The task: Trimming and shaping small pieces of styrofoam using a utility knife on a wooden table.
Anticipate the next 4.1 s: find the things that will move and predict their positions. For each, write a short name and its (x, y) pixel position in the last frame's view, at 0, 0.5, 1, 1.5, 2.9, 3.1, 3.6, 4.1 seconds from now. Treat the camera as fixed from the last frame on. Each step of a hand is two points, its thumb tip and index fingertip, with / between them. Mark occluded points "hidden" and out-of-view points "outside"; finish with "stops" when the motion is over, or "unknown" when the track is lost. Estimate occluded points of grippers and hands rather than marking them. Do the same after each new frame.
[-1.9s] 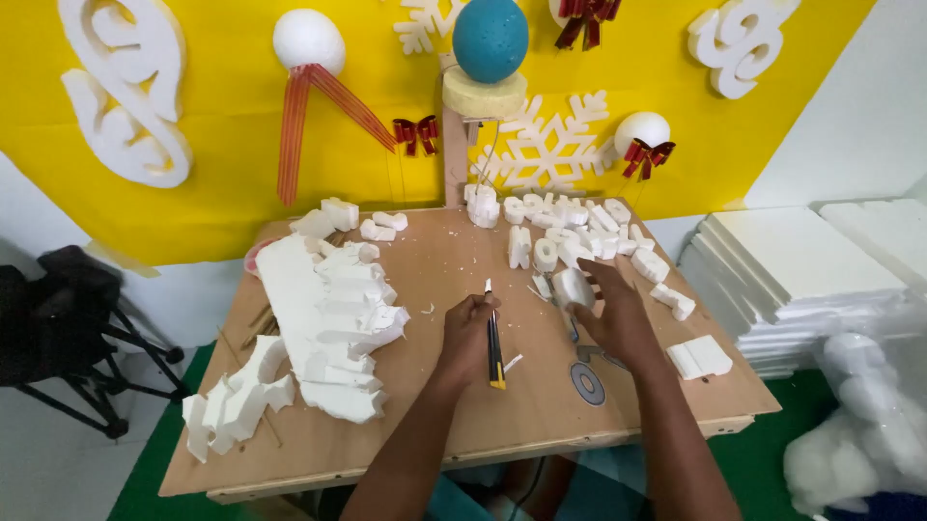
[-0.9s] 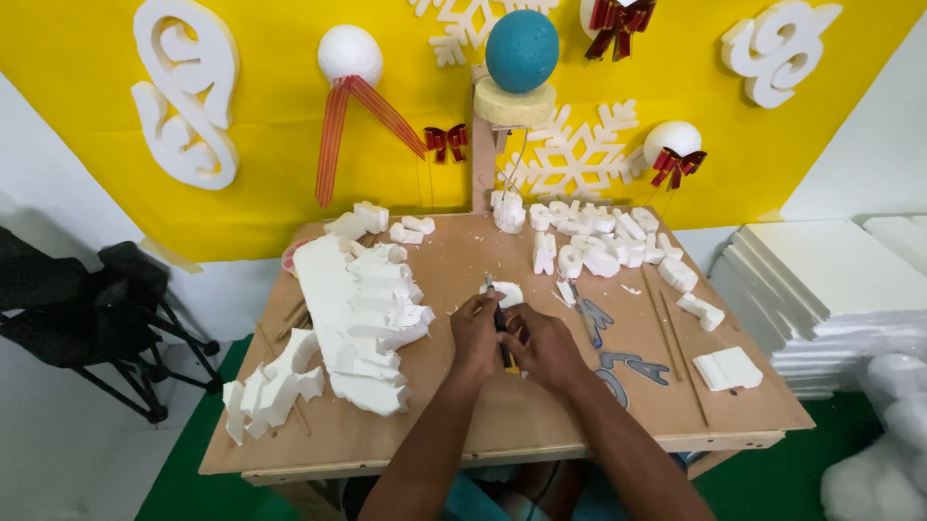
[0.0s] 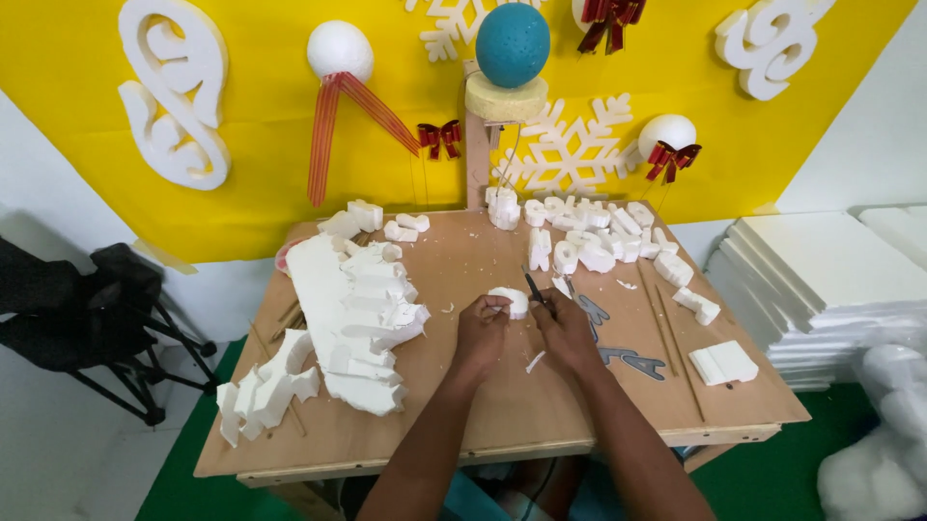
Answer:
black and yellow utility knife: (540, 300) (544, 303) (543, 292) (532, 300) (535, 337) (531, 337) stops
white styrofoam letter O: (508, 302) (510, 305) (501, 303) (500, 316) (491, 320) stops
left hand: (505, 309)/(509, 301) (508, 314)/(488, 297) (504, 301)/(495, 288) (499, 318)/(492, 305) (490, 332)/(489, 311) stops
right hand: (537, 302)/(527, 300) (530, 306)/(528, 300) (547, 297)/(533, 291) (537, 304)/(525, 293) (538, 351)/(535, 327) (539, 354)/(535, 332) (529, 349)/(527, 331) (528, 349)/(526, 333)

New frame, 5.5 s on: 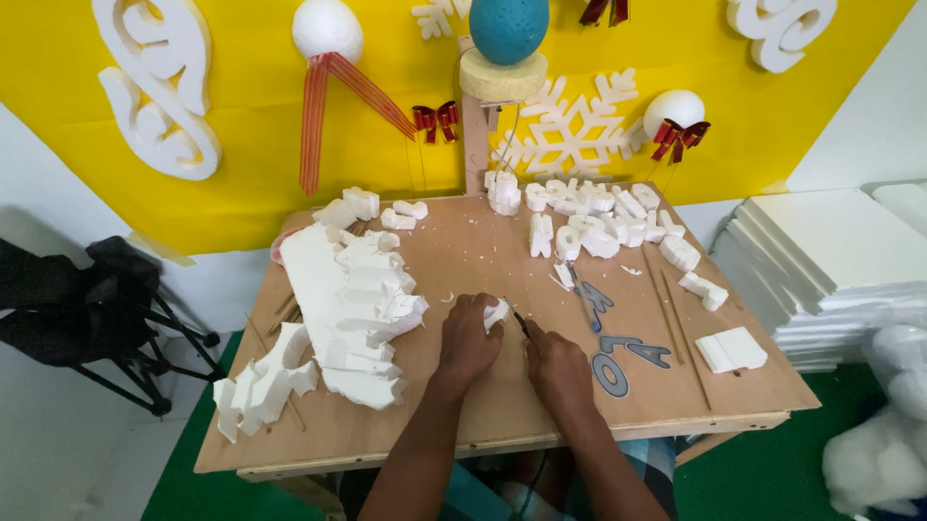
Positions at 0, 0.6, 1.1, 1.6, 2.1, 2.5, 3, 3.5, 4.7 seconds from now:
black and yellow utility knife: (524, 330) (524, 329) (524, 327) (524, 326) (523, 327) (525, 327) (538, 319) (544, 319) (570, 297)
white styrofoam letter O: (495, 313) (495, 313) (494, 313) (495, 313) (495, 312) (495, 312) (497, 305) (513, 313) (517, 306)
left hand: (496, 324)/(495, 305) (495, 323)/(496, 306) (496, 324)/(495, 305) (496, 323)/(495, 305) (495, 323)/(495, 304) (495, 323)/(495, 305) (495, 315)/(494, 297) (514, 318)/(513, 274) (522, 321)/(515, 284)
right hand: (530, 341)/(526, 324) (530, 341)/(528, 324) (531, 341)/(526, 323) (533, 340)/(528, 321) (529, 340)/(525, 323) (531, 340)/(528, 322) (533, 336)/(541, 313) (546, 329)/(532, 323) (574, 313)/(570, 308)

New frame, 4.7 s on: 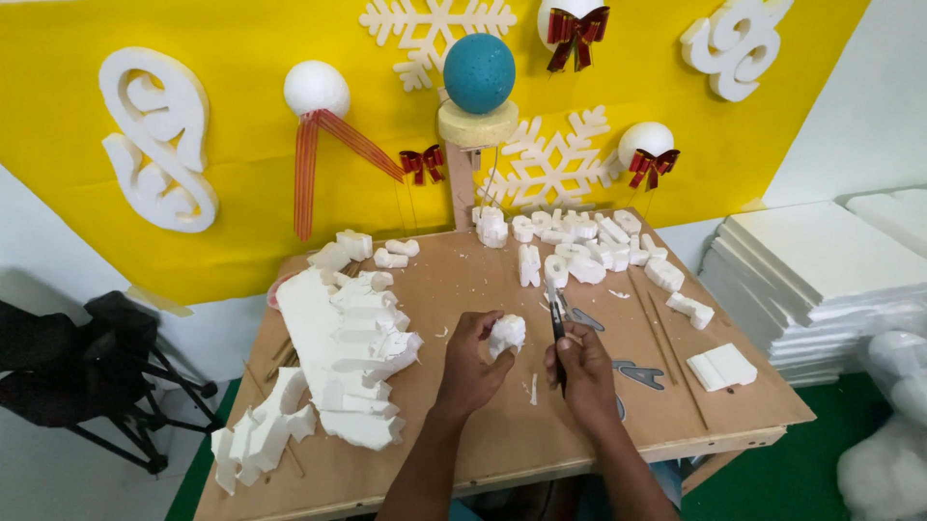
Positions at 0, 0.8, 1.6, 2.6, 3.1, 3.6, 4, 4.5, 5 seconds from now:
black and yellow utility knife: (558, 324) (551, 299) (536, 307) (537, 320) (540, 324) (540, 321) (540, 327) (526, 335) (527, 333)
white styrofoam letter O: (507, 336) (534, 354) (501, 330) (496, 332) (497, 337) (499, 325) (487, 336) stops
left hand: (513, 350)/(503, 314) (549, 362)/(543, 342) (504, 328)/(492, 309) (508, 329)/(490, 324) (521, 343)/(495, 320) (503, 323)/(502, 315) (469, 316)/(497, 319) (485, 321)/(486, 315) (491, 323)/(494, 313)
right hand: (562, 339)/(559, 334) (556, 309)/(541, 302) (547, 312)/(529, 305) (536, 310)/(528, 331) (531, 311)/(527, 333) (536, 311)/(530, 329) (527, 318)/(517, 326) (519, 332)/(504, 325) (520, 331)/(503, 315)

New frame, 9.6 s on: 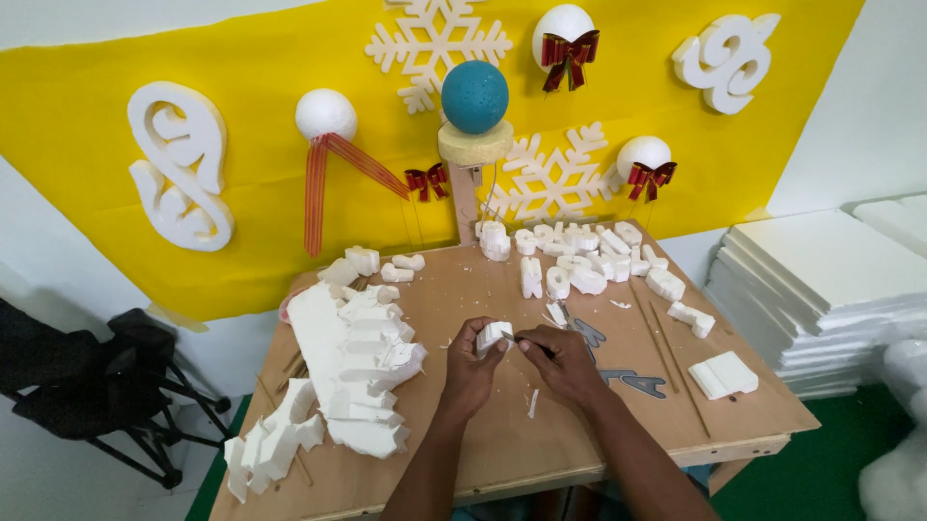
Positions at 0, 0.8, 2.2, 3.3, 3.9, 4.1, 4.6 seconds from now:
left hand: (506, 340)/(499, 324) (504, 338)/(499, 323) (482, 327)/(490, 323) (509, 339)/(503, 324) (517, 344)/(485, 326) stops
right hand: (523, 342)/(507, 338) (525, 336)/(511, 342) (534, 328)/(521, 341) (541, 325)/(525, 338) (541, 325)/(524, 336) (534, 328)/(521, 338) (524, 336)/(516, 342)

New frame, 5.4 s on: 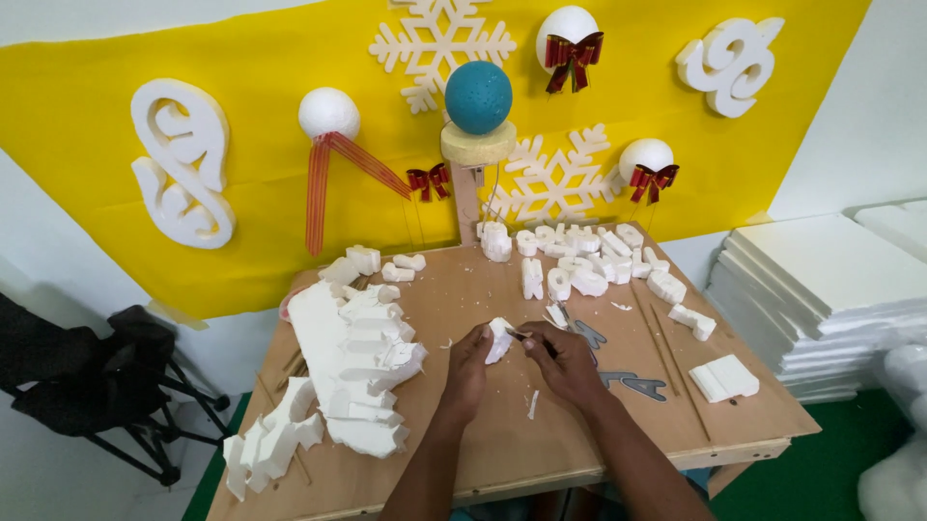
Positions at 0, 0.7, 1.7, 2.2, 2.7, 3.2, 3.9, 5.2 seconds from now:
black and yellow utility knife: (532, 339) (526, 341) (526, 340) (528, 336) (534, 327) (553, 321) (548, 338) (584, 321)
white styrofoam letter O: (498, 340) (501, 348) (497, 347) (497, 347) (477, 332) (495, 335) (514, 345) (541, 322)
left hand: (485, 328)/(505, 325) (487, 322)/(507, 345) (486, 324)/(501, 346) (488, 326)/(502, 345) (466, 320)/(474, 322) (511, 340)/(486, 319) (510, 341)/(503, 325) (525, 419)/(538, 402)
right hand: (528, 335)/(517, 329) (525, 337)/(507, 323) (525, 339)/(508, 324) (530, 336)/(513, 321) (535, 328)/(523, 316) (550, 323)/(536, 308) (527, 336)/(525, 327) (563, 313)/(559, 309)

